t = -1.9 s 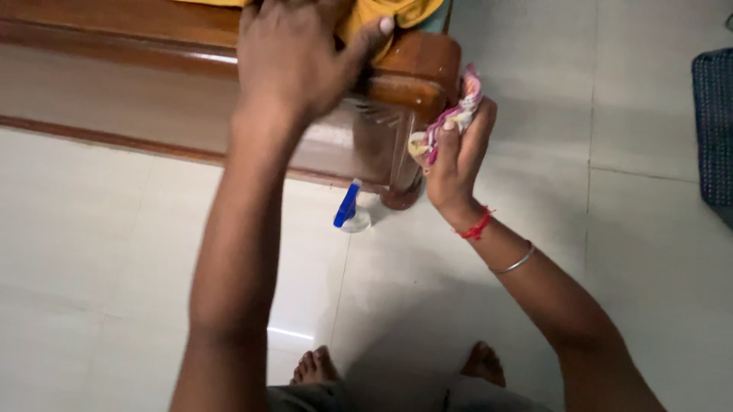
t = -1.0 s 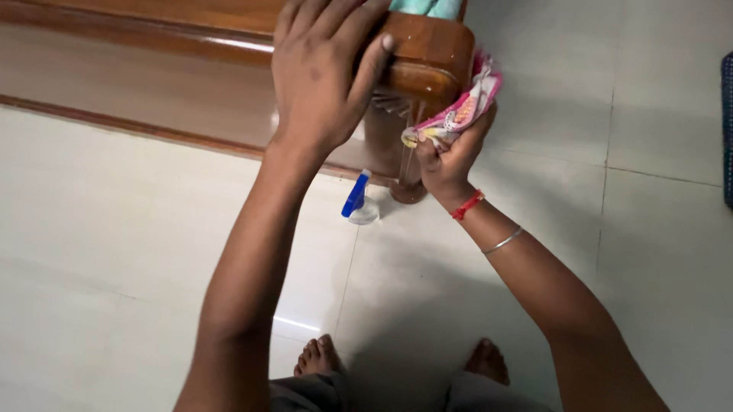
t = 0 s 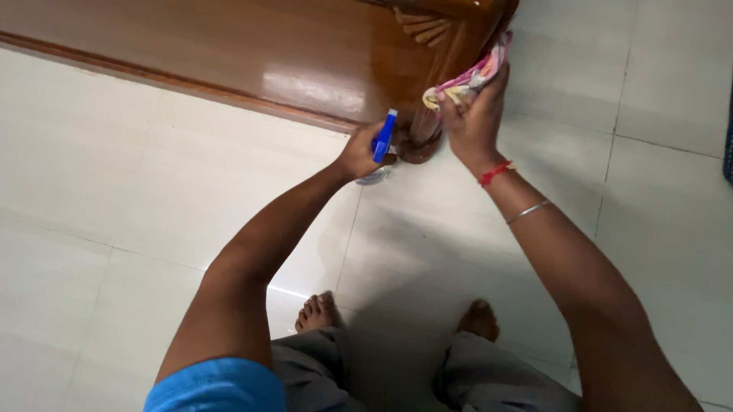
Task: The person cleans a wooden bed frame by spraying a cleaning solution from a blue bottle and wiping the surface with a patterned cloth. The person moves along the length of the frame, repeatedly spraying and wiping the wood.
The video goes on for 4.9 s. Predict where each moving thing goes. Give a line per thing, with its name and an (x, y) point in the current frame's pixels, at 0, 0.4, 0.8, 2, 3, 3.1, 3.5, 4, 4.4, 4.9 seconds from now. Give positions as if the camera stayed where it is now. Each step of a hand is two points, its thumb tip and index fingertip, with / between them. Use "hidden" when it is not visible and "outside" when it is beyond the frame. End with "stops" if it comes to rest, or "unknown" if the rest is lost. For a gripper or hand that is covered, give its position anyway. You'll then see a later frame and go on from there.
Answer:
spray bottle with blue nozzle: (379, 153) (357, 205) (323, 237) (318, 206) (310, 183) (293, 171) (248, 153) (257, 146) (263, 152) (242, 156)
pink patterned cloth: (472, 78) (553, 54) (482, 92) (404, 125) (494, 46) (451, 75) (464, 13) (419, 41) outside (488, 80)
left hand: (396, 163)/(396, 135) (372, 220)/(376, 204) (344, 256)/(355, 236) (347, 223)/(364, 200) (364, 183)/(375, 154) (353, 169)/(361, 131) (317, 137)/(311, 116) (337, 127)/(325, 107) (340, 136)/(336, 123) (337, 138)/(325, 129)
right hand: (445, 90)/(499, 50) (561, 63)/(574, 36) (435, 112)/(442, 92) (401, 151)/(398, 144) (467, 58)/(456, 45) (437, 76)/(430, 66) (443, 78)/(427, 67) (373, 49)/(366, 45) outside (445, 83)/(444, 81)

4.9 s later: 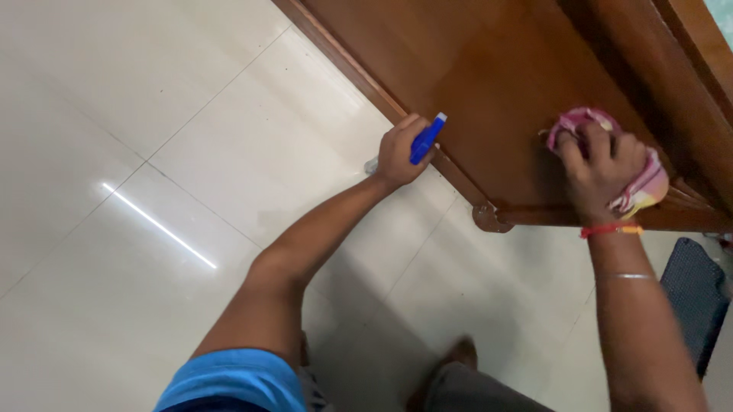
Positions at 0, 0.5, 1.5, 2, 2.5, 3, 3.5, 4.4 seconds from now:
spray bottle with blue nozzle: (415, 147) (441, 147) (383, 133) (392, 147) (378, 128) (379, 135) (373, 133) (373, 129)
pink patterned cloth: (610, 154) (583, 152) (622, 99) (504, 65) (497, 160) (492, 69) (495, 121) (413, 114)
left hand: (436, 145)/(429, 132) (479, 146)/(447, 144) (411, 113)/(394, 116) (415, 143)/(401, 131) (399, 126)/(387, 112) (397, 139)/(391, 120) (391, 131)/(386, 112) (391, 135)/(388, 116)
right hand: (565, 139)/(565, 137) (550, 135)/(546, 137) (585, 71)/(579, 62) (456, 56)/(452, 49) (468, 160)/(456, 141) (467, 72)/(462, 49) (474, 127)/(467, 119) (416, 136)/(412, 124)

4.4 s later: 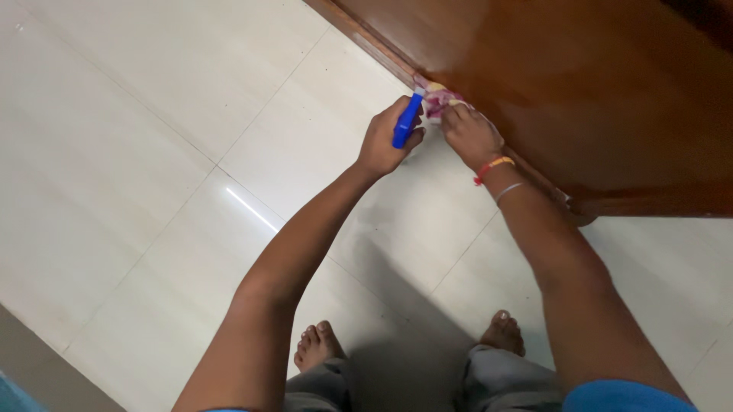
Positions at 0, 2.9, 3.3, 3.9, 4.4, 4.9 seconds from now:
spray bottle with blue nozzle: (403, 128) (421, 131) (414, 128) (408, 128) (460, 158) (425, 145)
pink patterned cloth: (449, 105) outside outside outside outside outside
left hand: (422, 133)/(417, 113) (435, 136)/(430, 121) (430, 125)/(427, 108) (418, 138)/(427, 119) (462, 171)/(468, 158) (438, 150)/(444, 130)
right hand: (453, 129)/(448, 116) outside outside outside outside (642, 71)/(688, 40)

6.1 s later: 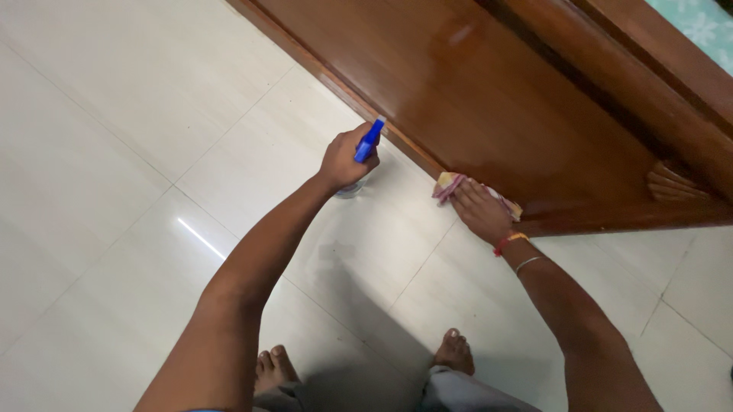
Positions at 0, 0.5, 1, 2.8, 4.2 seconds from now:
spray bottle with blue nozzle: (361, 158) (363, 158) (367, 157) (385, 192) (392, 199)
pink patterned cloth: (470, 189) (544, 92) (575, 95) (451, 40) (434, 36)
left hand: (373, 157)/(372, 142) (374, 158)/(372, 145) (377, 159)/(374, 146) (396, 194)/(401, 175) (404, 202)/(403, 185)
right hand: (461, 208)/(451, 193) (583, 115)/(584, 103) (591, 60)/(652, 6) outside outside

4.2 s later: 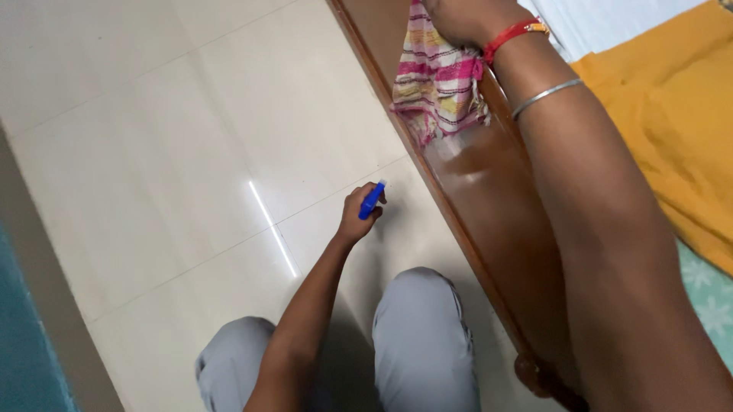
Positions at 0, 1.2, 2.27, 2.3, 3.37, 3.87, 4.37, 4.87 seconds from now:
spray bottle with blue nozzle: (369, 205) (341, 149) (308, 142) (307, 139) (309, 135) (325, 147) (326, 136) (326, 142)
pink patterned cloth: (438, 80) (359, 93) (373, 80) (379, 86) (454, 119) (414, 160) (433, 155) (439, 141)
left hand: (378, 211)/(382, 196) (355, 138)/(357, 125) (337, 135)/(329, 117) (335, 134)/(327, 117) (331, 123)/(325, 110) (337, 145)/(348, 131) (344, 141)/(353, 124) (339, 135)/(351, 126)
right hand: outside/(436, 0) (368, 25)/(398, 38) (446, 81)/(440, 72) (446, 81)/(440, 72) (425, 112)/(444, 68) (398, 172)/(387, 149) (408, 161)/(397, 146) (415, 151)/(406, 130)

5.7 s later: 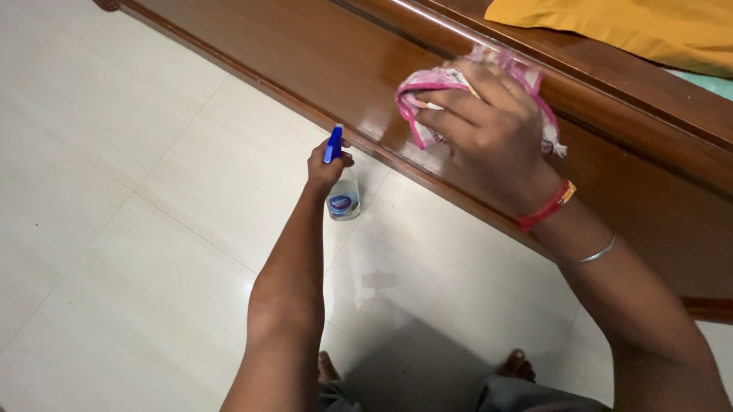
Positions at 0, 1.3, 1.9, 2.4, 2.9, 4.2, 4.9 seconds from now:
spray bottle with blue nozzle: (340, 181) (337, 181) (339, 175) (345, 177) (349, 184) (355, 189) (335, 182)
pink patterned cloth: (475, 94) (454, 125) (463, 117) (430, 130) (435, 185) (380, 135) (432, 194)
left hand: (342, 159)/(347, 146) (338, 166)/(349, 149) (353, 155)/(349, 145) (362, 159)/(358, 148) (359, 167)/(365, 154) (362, 162)/(366, 154) (338, 163)/(345, 153)
right hand: (437, 121)/(427, 117) (428, 146)/(422, 144) (438, 133)/(429, 130) (406, 159)/(403, 129) (425, 200)/(415, 185) (378, 155)/(378, 138) (429, 199)/(426, 190)

